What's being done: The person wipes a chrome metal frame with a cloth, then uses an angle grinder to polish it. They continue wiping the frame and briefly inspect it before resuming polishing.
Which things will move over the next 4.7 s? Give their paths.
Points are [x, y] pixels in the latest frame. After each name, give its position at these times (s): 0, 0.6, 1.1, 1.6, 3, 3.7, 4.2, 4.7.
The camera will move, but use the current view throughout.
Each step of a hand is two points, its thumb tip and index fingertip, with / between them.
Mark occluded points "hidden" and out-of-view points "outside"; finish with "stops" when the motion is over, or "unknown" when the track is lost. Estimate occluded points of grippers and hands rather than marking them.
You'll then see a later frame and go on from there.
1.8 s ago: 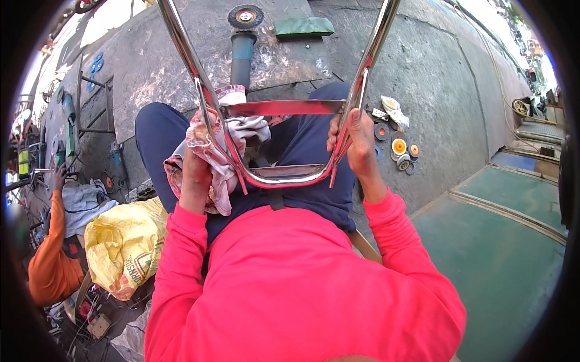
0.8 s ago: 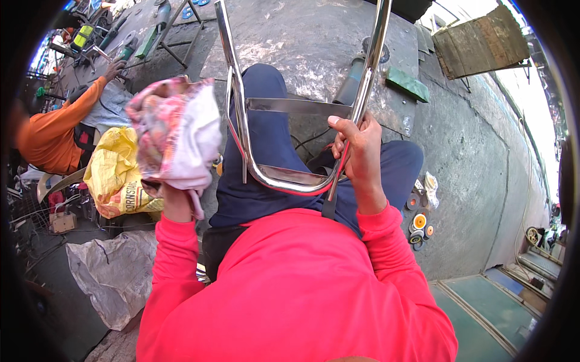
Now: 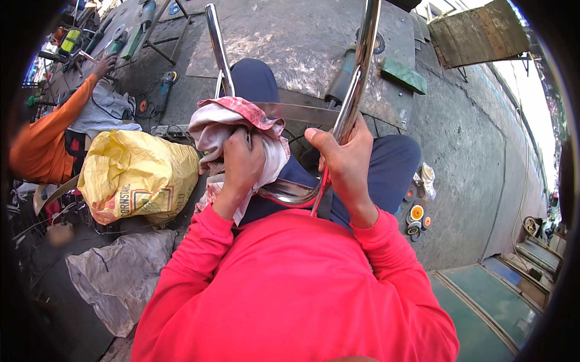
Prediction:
polished chrome rack frame: [295, 112] [298, 112] [306, 117] [306, 123] [306, 131] stops
white and pink cloth: [237, 140] [247, 137] [245, 134] [247, 133] [242, 139] [249, 140] [249, 142] [244, 140]
left hand: [256, 129]/[256, 131] [279, 145]/[281, 140] [287, 151]/[290, 138] [281, 155]/[286, 143] [276, 159]/[290, 141] [283, 166]/[295, 154] [284, 165]/[291, 157] [279, 157]/[286, 149]
right hand: [310, 131]/[331, 126] [313, 125]/[327, 122] [306, 130]/[321, 126] [305, 137]/[322, 132] [295, 151]/[319, 140] stops

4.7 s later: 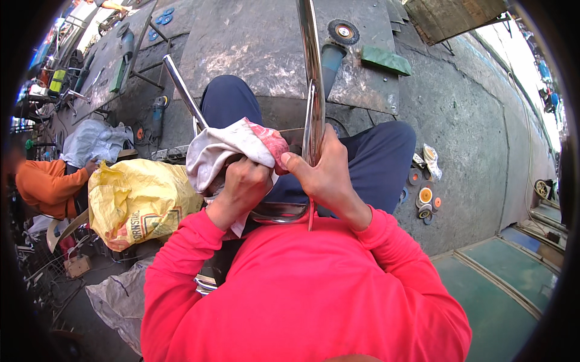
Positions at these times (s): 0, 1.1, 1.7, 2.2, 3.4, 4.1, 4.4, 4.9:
polished chrome rack frame: [290, 135] [294, 133] [275, 129] [282, 126] [248, 102] [280, 133] [306, 126] [282, 95]
white and pink cloth: [234, 154] [237, 153] [221, 143] [243, 148] [154, 180] [240, 141] [206, 132] [110, 117]
left hand: [271, 163]/[275, 155] [274, 168]/[277, 159] [274, 116]/[271, 104] [283, 174]/[281, 172] [118, 169]/[121, 158] [257, 122]/[253, 119] [215, 113]/[211, 111] [88, 131]/[97, 108]
right hand: [285, 155]/[307, 144] [287, 153]/[309, 143] [265, 116]/[291, 106] [248, 103]/[277, 99] [273, 117]/[302, 81] [317, 136]/[351, 95] [361, 137]/[384, 102] [306, 111]/[344, 74]

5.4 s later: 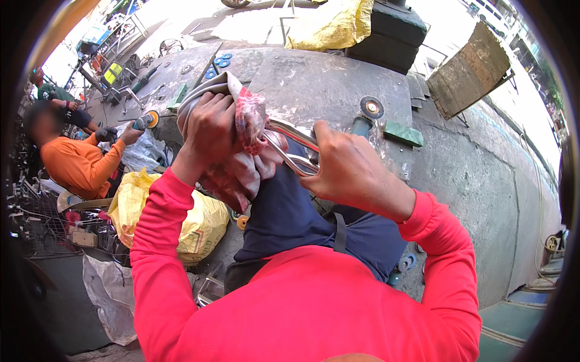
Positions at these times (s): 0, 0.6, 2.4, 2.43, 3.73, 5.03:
polished chrome rack frame: [292, 149] [348, 165] [333, 89] [337, 88] [61, 219] [35, 221]
white and pink cloth: [237, 136] [212, 109] [291, 111] stops
left hand: [254, 126]/[239, 109] [191, 48]/[190, 53] [300, 90]/[294, 108] [293, 89]/[289, 106] [73, 260]/[84, 260] [45, 246]/[57, 258]
right hand: [307, 172]/[325, 146] [340, 174]/[365, 164] [401, 83]/[382, 72] [404, 78]/[381, 62] [339, 165]/[341, 163] [349, 172]/[352, 168]

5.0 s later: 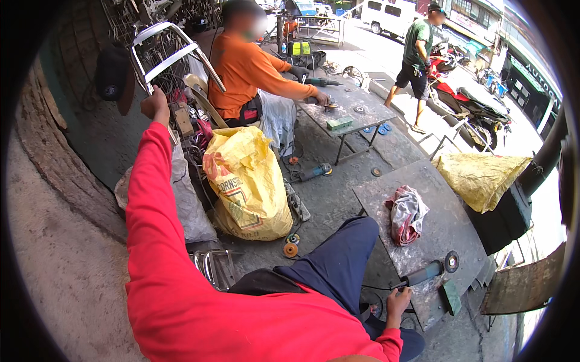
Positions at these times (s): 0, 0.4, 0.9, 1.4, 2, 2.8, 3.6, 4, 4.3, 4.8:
polished chrome rack frame: [170, 62] [168, 65] [159, 74] [159, 77] [161, 78] [162, 77] [173, 75] stops
left hand: [156, 84]/[153, 101] [155, 86]/[153, 103] [152, 94]/[146, 111] [157, 101]/[147, 116] [152, 100]/[146, 116] [151, 110]/[144, 124] [238, 234]/[236, 235] [244, 286]/[237, 286] [216, 256]/[212, 261] [218, 264]/[208, 264]
right hand: [397, 290]/[401, 290] [396, 292]/[402, 291] [393, 294]/[400, 293] [394, 295]/[400, 293] [389, 295]/[396, 295] [390, 294]/[396, 295] [395, 294]/[397, 296] [402, 298]/[404, 300] stops

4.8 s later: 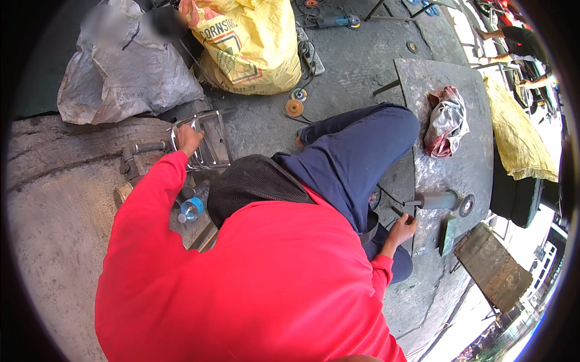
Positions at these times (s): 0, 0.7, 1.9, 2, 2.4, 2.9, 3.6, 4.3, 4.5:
dull metal rack frame: [203, 140] [261, 113] [517, 155] [516, 156] [510, 162] [503, 171] [502, 189] [512, 214] [510, 205]
left hand: [203, 132]/[192, 134] [259, 97]/[255, 95] [523, 92]/[490, 59] [521, 101]/[488, 67] [509, 111]/[480, 93] [497, 121]/[474, 122] [481, 141]/[467, 153] [470, 187]/[452, 200] [463, 191]/[454, 202]
right hand: [407, 214]/[408, 216] [407, 210]/[407, 212] [412, 216]/[409, 219] [412, 217]/[409, 219] [411, 215]/[407, 218] [410, 216]/[408, 218] [426, 203]/[428, 205] [471, 196]/[489, 195] [467, 192]/[484, 188]

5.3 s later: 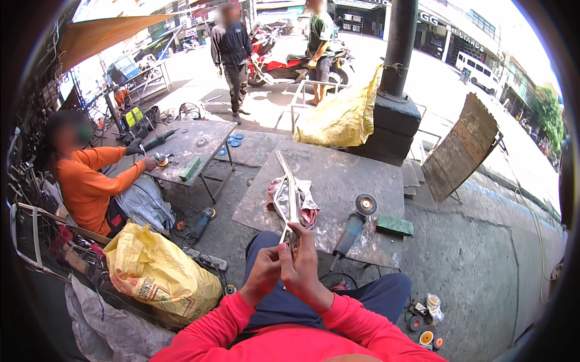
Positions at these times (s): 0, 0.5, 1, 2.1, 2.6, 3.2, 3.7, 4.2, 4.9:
dull metal rack frame: [292, 206] [290, 210] [300, 208] [308, 213] stops
left hand: [290, 254]/[296, 258] [296, 264]/[302, 263] [311, 256]/[315, 257] [323, 264]/[326, 260] [322, 268]/[324, 264] [319, 270]/[322, 268] stops
right hand: [283, 246]/[293, 224] [289, 250]/[293, 233] [306, 239]/[308, 226] [322, 239]/[324, 225] [319, 242]/[324, 226] [317, 244]/[323, 229] [312, 248]/[321, 231] [311, 249]/[322, 231] [310, 252]/[321, 234]

